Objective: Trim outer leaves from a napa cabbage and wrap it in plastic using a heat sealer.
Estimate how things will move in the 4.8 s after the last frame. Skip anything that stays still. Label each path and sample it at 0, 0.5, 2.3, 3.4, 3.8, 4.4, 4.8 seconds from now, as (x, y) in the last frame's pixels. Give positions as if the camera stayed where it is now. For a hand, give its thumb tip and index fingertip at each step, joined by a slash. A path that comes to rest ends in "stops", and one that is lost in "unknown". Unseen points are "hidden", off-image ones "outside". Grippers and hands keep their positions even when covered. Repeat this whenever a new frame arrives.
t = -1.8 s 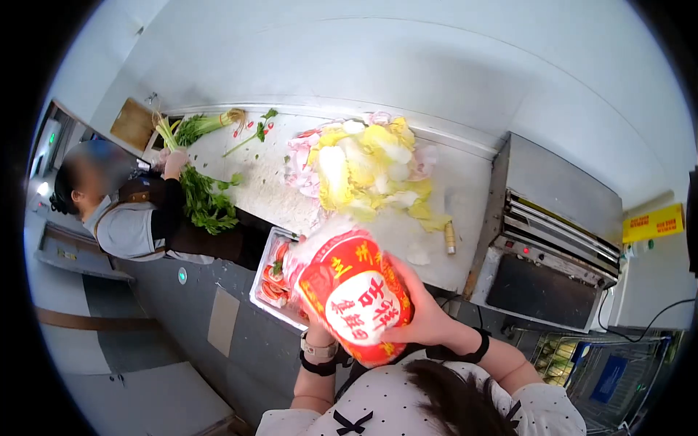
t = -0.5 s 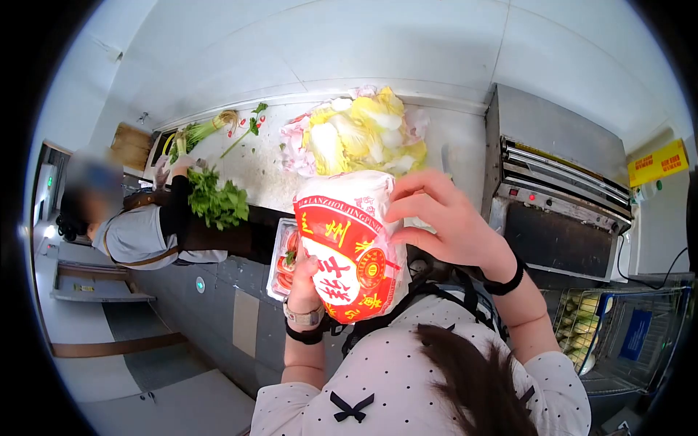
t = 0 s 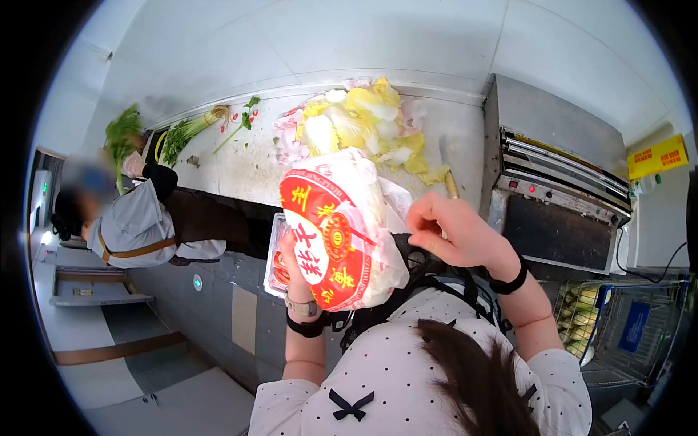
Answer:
napa cabbage: (340, 232) hidden hidden hidden hidden (419, 206) (434, 201)
red and white printed plastic bag: (338, 232) (319, 235) hidden hidden (417, 216) (403, 198) (426, 189)
right hand: (414, 238)/(408, 221) (406, 205)/(402, 192) unknown

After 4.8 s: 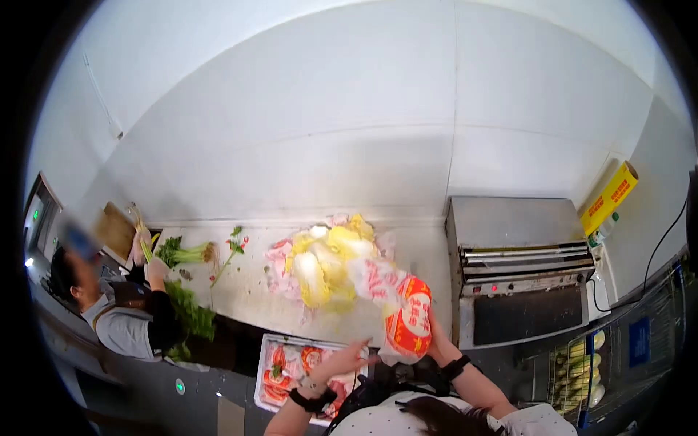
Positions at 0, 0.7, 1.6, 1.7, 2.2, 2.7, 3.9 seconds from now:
napa cabbage: (409, 319) (439, 329) (379, 344) (389, 336) (392, 328) (394, 312) (335, 316)
red and white printed plastic bag: (401, 311) (418, 327) (371, 350) (375, 345) (378, 331) (386, 309) (333, 318)
left hand: (373, 359)/(370, 340) (393, 368)/(395, 350) (373, 366)/(369, 345) (365, 369)/(360, 347) (362, 350)/(356, 329) (384, 374)/(384, 362) (327, 329)/(335, 325)
right hand: (428, 306)/(406, 308) (458, 319)/(441, 311) (395, 341)/(407, 311) (408, 328)/(406, 306) (416, 307)/(394, 310) (409, 298)/(398, 299) (356, 302)/(358, 280)

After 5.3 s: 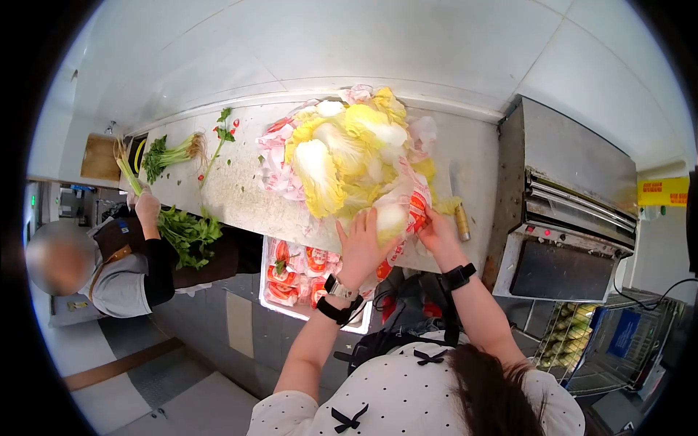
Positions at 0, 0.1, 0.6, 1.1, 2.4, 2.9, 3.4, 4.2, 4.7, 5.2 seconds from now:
napa cabbage: (384, 221) (383, 222) (388, 219) (369, 220) (298, 271) (319, 269) (320, 268) (368, 252) (390, 228) (355, 238)
red and white printed plastic bag: (410, 213) (410, 214) (402, 223) (393, 232) (329, 132) (335, 141) stops
knife with wooden handle: (458, 203) (458, 203) (458, 203) (458, 203) (458, 203) (458, 203) (458, 203) (449, 243) (466, 216) (466, 197)
left hand: (395, 238)/(371, 209) (395, 234)/(373, 206) (406, 237)/(383, 192) (379, 230)/(363, 193) (264, 260)/(276, 242) (285, 259)/(297, 239) (282, 253)/(294, 230) (354, 248)/(344, 205) (356, 198)/(383, 190) (342, 220)/(381, 206)
right hand: (427, 204)/(421, 201) (427, 203)/(421, 200) (427, 209)/(422, 201) (426, 207)/(425, 201) (341, 144)/(363, 97) (425, 247)/(429, 232) (431, 203)/(447, 178) (444, 249)/(444, 242) (464, 239)/(468, 232) (469, 216)/(474, 204)

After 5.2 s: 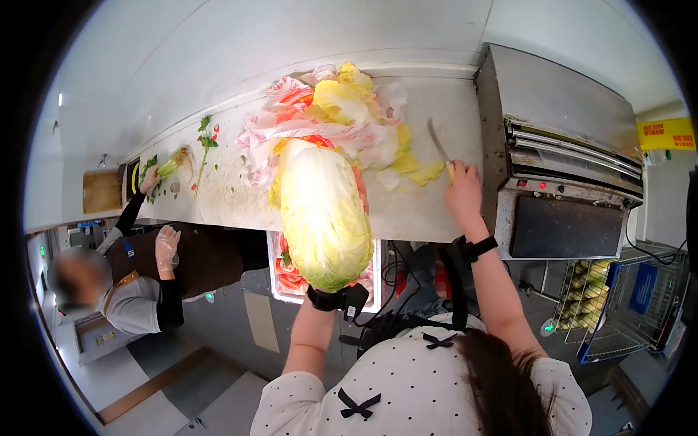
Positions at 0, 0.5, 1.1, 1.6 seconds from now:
napa cabbage: (324, 218) (328, 233) (330, 258) (353, 259)
knife with wooden handle: (446, 158) (446, 161) (450, 176) (450, 176)
left hand: (310, 203)/(345, 181) (300, 215)/(339, 180) (303, 239)/(333, 199) (314, 236)/(338, 200)
right hand: (453, 178)/(457, 165) (449, 182)/(456, 166) (377, 273)/(378, 233) (371, 264)/(383, 218)

